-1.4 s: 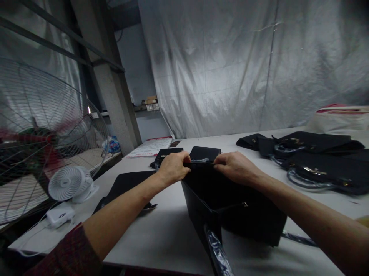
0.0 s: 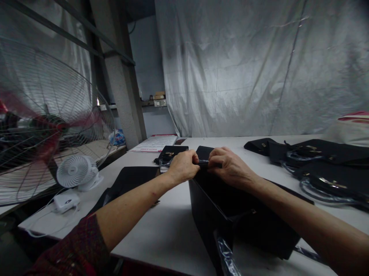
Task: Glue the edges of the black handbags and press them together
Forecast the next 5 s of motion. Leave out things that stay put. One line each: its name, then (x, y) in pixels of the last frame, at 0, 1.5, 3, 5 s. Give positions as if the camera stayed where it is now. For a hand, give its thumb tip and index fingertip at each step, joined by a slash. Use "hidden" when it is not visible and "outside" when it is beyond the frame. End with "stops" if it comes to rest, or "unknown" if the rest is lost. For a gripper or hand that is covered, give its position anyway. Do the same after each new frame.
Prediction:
black handbag shell with plastic-wrapped handles: (234, 211) (234, 210) (233, 209) (232, 202)
left hand: (197, 167)/(197, 163) (203, 166)/(205, 165) (193, 168)/(197, 165) (194, 185)/(196, 180)
right hand: (209, 168)/(210, 170) (210, 164)/(209, 169) (210, 162)/(209, 166) (287, 186)/(280, 180)

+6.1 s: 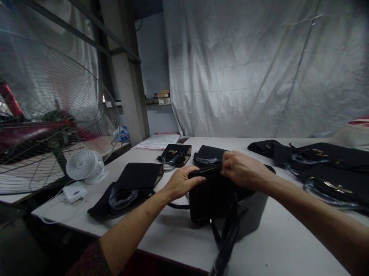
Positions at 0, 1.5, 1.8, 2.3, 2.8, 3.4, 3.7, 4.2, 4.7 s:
black handbag shell with plastic-wrapped handles: (225, 199) (229, 199) (228, 199) (226, 199) (224, 201) (225, 199) (224, 200) (222, 200) (220, 191)
left hand: (204, 179)/(203, 176) (209, 172)/(209, 175) (210, 173)/(209, 176) (209, 174)/(209, 176) (225, 168)/(225, 168) (225, 169)/(224, 170) (226, 169)/(225, 171) (234, 167)/(231, 170) (196, 165)/(195, 166)
right hand: (222, 172)/(228, 179) (233, 171)/(237, 175) (235, 168)/(239, 172) (235, 166)/(236, 169) (234, 169)/(235, 171) (242, 166)/(244, 169) (242, 165)/(245, 168) (240, 165)/(243, 169) (254, 169)/(252, 163)

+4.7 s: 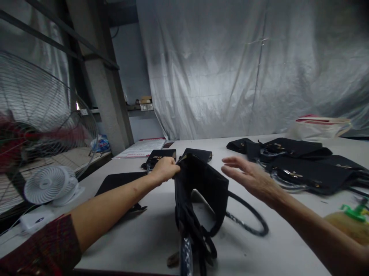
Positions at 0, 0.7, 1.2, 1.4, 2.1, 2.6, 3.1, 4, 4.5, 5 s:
black handbag shell with plastic-wrapped handles: (199, 192) (200, 189) (200, 191) (200, 191) (200, 189) (199, 187) (198, 187) (205, 189) (209, 192) (211, 192)
left hand: (176, 169)/(176, 171) (192, 163)/(194, 157) (195, 164)/(192, 164) (192, 162)/(189, 164) (192, 158)/(190, 161) (191, 157)/(189, 159) (191, 157)/(188, 159) (192, 167)/(190, 158) (193, 169)/(194, 164) (194, 164)/(191, 164)
right hand: (223, 168)/(223, 162) (219, 180)/(217, 173) (221, 176)/(220, 172) (223, 172)/(222, 171) (222, 168)/(220, 166) (216, 163)/(216, 163) (209, 160)/(211, 163) (205, 160)/(203, 160) (211, 162)/(210, 163) (212, 163)/(210, 165)

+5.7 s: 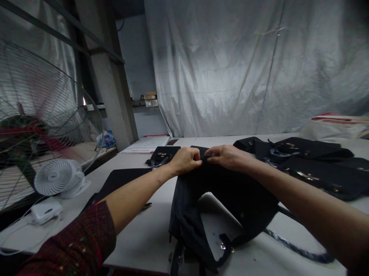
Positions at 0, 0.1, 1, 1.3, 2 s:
black handbag shell with plastic-wrapped handles: (219, 193) (218, 193) (221, 196) (228, 198) (231, 201)
left hand: (199, 162)/(198, 163) (199, 162)/(198, 163) (200, 167)/(199, 160) (198, 174)/(198, 164) (207, 164)/(205, 165)
right hand: (210, 160)/(207, 158) (209, 161)/(205, 160) (207, 162)/(206, 165) (215, 163)/(215, 166) (213, 163)/(215, 167)

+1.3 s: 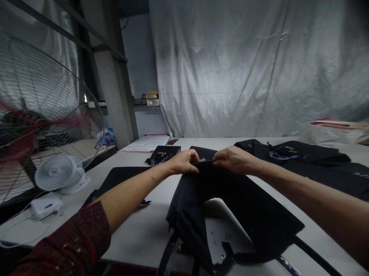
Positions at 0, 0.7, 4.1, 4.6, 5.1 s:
black handbag shell with plastic-wrapped handles: (228, 198) (230, 200) hidden (230, 199) (224, 217)
left hand: (199, 174)/(198, 163) (207, 164)/(205, 165) unknown

